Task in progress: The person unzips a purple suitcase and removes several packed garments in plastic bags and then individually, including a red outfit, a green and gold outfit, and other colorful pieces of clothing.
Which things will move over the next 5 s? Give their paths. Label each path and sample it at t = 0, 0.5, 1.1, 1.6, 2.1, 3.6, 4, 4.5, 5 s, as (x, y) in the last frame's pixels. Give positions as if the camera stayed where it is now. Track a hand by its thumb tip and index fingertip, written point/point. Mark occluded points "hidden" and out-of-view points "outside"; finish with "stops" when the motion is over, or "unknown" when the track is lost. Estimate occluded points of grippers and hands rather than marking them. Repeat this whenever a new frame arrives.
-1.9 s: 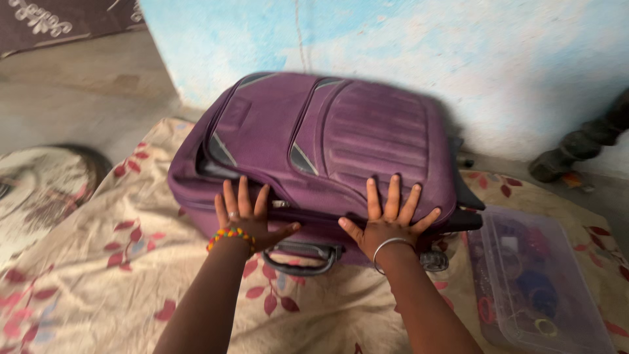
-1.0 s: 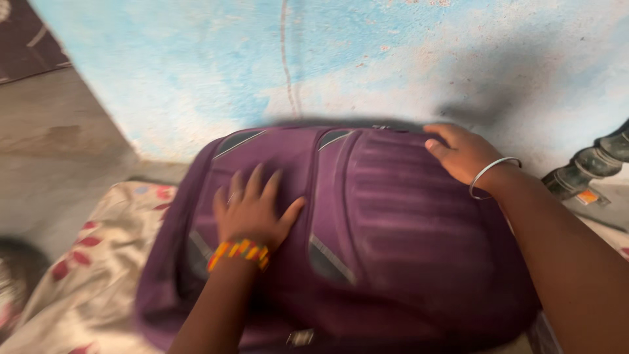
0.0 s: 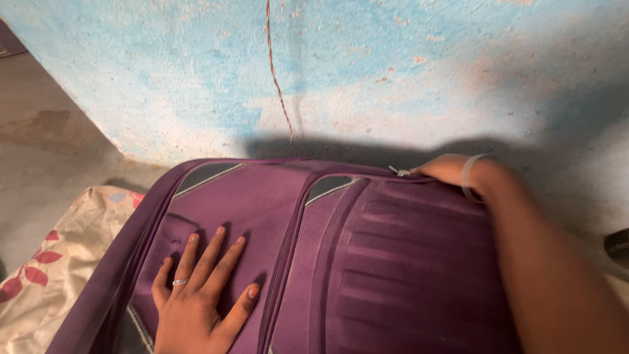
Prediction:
purple suitcase: (305, 265) (307, 279) (306, 287) (311, 272) (310, 278) outside outside outside outside
left hand: (256, 291)/(237, 242) (250, 292)/(233, 244) (236, 146)/(222, 153) (175, 159)/(193, 162) (160, 177)/(172, 170) outside outside outside outside
right hand: (413, 170)/(424, 179) (438, 166)/(441, 180) (322, 219)/(351, 164) (325, 213)/(352, 160) (317, 215)/(348, 159) outside outside outside outside

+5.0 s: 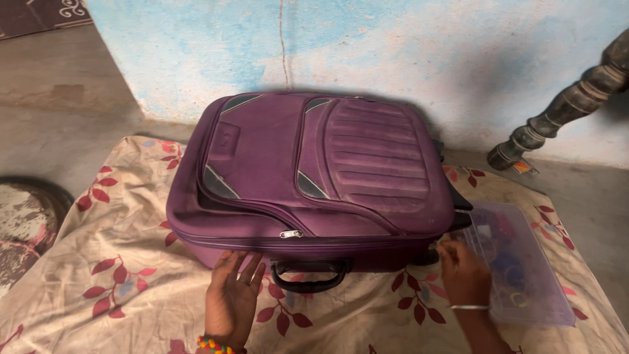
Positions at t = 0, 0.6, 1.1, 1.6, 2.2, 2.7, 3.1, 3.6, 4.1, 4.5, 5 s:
purple suitcase: (313, 182) (309, 185) (303, 188) (298, 186) (318, 183) (328, 173) (311, 125) (302, 117) (318, 125) stops
left hand: (230, 259)/(237, 243) (197, 262)/(214, 257) (204, 250)/(210, 246) (212, 239)/(210, 233) (225, 237)/(230, 234) (217, 152)/(210, 118) (221, 14)/outside (220, 136)/(192, 115) (211, 142)/(193, 141) (220, 233)/(213, 207) (227, 250)/(196, 219)
right hand: (437, 249)/(444, 248) (455, 186)/(454, 178) (431, 136)/(425, 130) (403, 118)/(399, 124) (420, 138)/(439, 128) (509, 114)/(485, 115) (410, 23)/outside (377, 84)/(401, 43) (391, 175)/(395, 150) (402, 265)/(414, 211) (397, 269)/(420, 265)

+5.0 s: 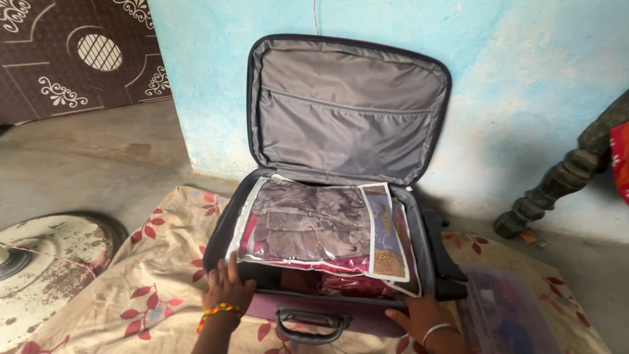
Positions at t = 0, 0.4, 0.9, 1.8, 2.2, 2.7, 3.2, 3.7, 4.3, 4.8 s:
gray floral garment in clear bag: (319, 228) (321, 224) (321, 226) (310, 286) (305, 286) (295, 286) (198, 288) (103, 330) (102, 350) (104, 349)
left hand: (250, 279)/(230, 251) (258, 279)/(229, 254) (257, 277)/(229, 250) (270, 313)/(266, 300) (258, 305)/(251, 271) (249, 310)/(232, 288) (134, 313)/(122, 286) (30, 348)/(8, 345) (168, 334)/(127, 322) outside/(129, 321)
right hand: (388, 312)/(411, 314) (391, 245)/(407, 251) (383, 247)/(384, 251) (399, 280)/(428, 271) (370, 301)/(398, 278) (350, 275)/(359, 274) (259, 329)/(277, 309) outside outside/(190, 326) (326, 265)/(340, 226)

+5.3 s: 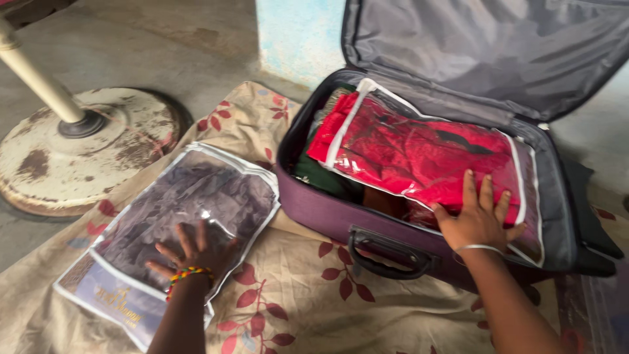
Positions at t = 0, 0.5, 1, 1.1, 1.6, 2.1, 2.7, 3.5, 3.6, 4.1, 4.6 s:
bright red garment in white-trimmed bag: (418, 159) (418, 159) (421, 157) (420, 154) (394, 178) (382, 188) (380, 186) (393, 182) (394, 182) (392, 181) (353, 175)
left hand: (241, 240)/(201, 218) (316, 181)/(317, 164) (316, 178)/(317, 166) (316, 178)/(317, 165) (311, 187)/(291, 166) (326, 229)/(302, 209) (363, 235)/(357, 191) (355, 225)/(308, 199) (356, 227)/(308, 198) (348, 220)/(340, 195) (269, 188)/(263, 165)
right hand: (432, 207)/(470, 171) (424, 207)/(468, 174) (438, 201)/(461, 183) (445, 195)/(463, 184) (472, 211)/(473, 198) (510, 209)/(511, 188) (503, 203)/(531, 201) (447, 214)/(472, 185) (426, 233)/(463, 195) (417, 238)/(461, 202) (482, 197)/(489, 203)

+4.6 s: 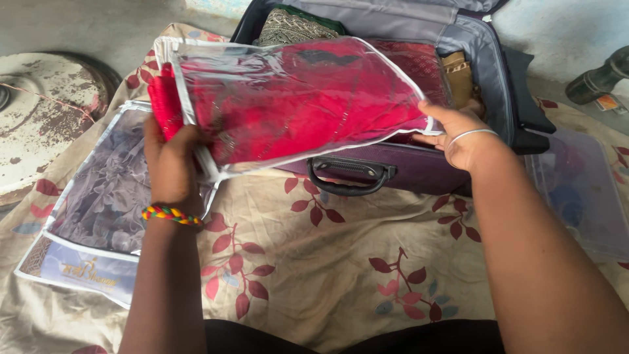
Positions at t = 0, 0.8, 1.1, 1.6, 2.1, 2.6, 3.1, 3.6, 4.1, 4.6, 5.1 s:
bright red garment in white-trimmed bag: (290, 103) (297, 112) (293, 117) (291, 124) (301, 128) (173, 125) (105, 186) (109, 184) (113, 183) (101, 195) (111, 190)
left hand: (197, 132)/(184, 108) (220, 163)/(230, 152) (225, 142)/(214, 134) (209, 143)/(211, 135) (255, 143)/(244, 120) (97, 172)/(62, 130) (101, 224)/(18, 257) (158, 197)/(96, 200) (167, 198)/(83, 197) (176, 189)/(94, 168) (175, 190)/(100, 183)
right hand: (422, 102)/(432, 109) (443, 120)/(461, 112) (435, 122)/(459, 112) (436, 96)/(436, 130) (402, 81)/(398, 84) (314, 52)/(375, 25) (161, 159)/(165, 128) (177, 203)/(163, 155) (178, 204)/(158, 147) (178, 207)/(165, 156) (208, 231)/(183, 187)

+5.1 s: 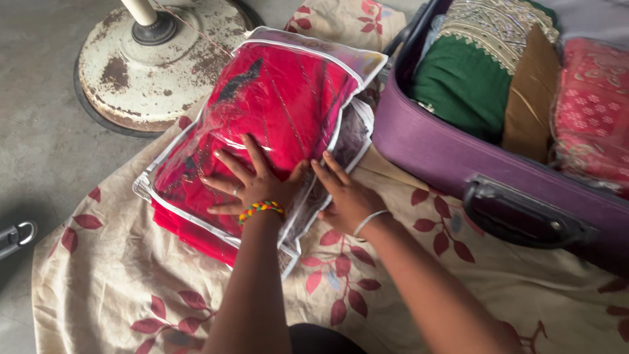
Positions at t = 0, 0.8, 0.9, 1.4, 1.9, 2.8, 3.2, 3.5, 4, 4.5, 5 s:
red patterned garment in plastic wrap: (595, 108) (595, 108) (595, 108) (605, 129) (606, 122) (621, 129) (591, 142) (581, 140) (488, 159) (285, 114) (288, 131)
left hand: (309, 161)/(241, 131) (505, 209)/(497, 135) (476, 210)/(492, 143) (475, 198)/(486, 145) (467, 203)/(486, 144) (606, 142)/(556, 148) (566, 167)/(545, 160) (586, 169)/(584, 143) (397, 188)/(400, 175) (209, 146)/(201, 134) (292, 163)/(244, 135)
right hand: (322, 213)/(315, 160) (591, 188)/(621, 168) (589, 184)/(619, 167) (567, 193)/(598, 153) (623, 157)/(620, 156) outside/(626, 168) outside outside (568, 173)/(544, 161) (334, 143)/(346, 107) (332, 170)/(342, 131)

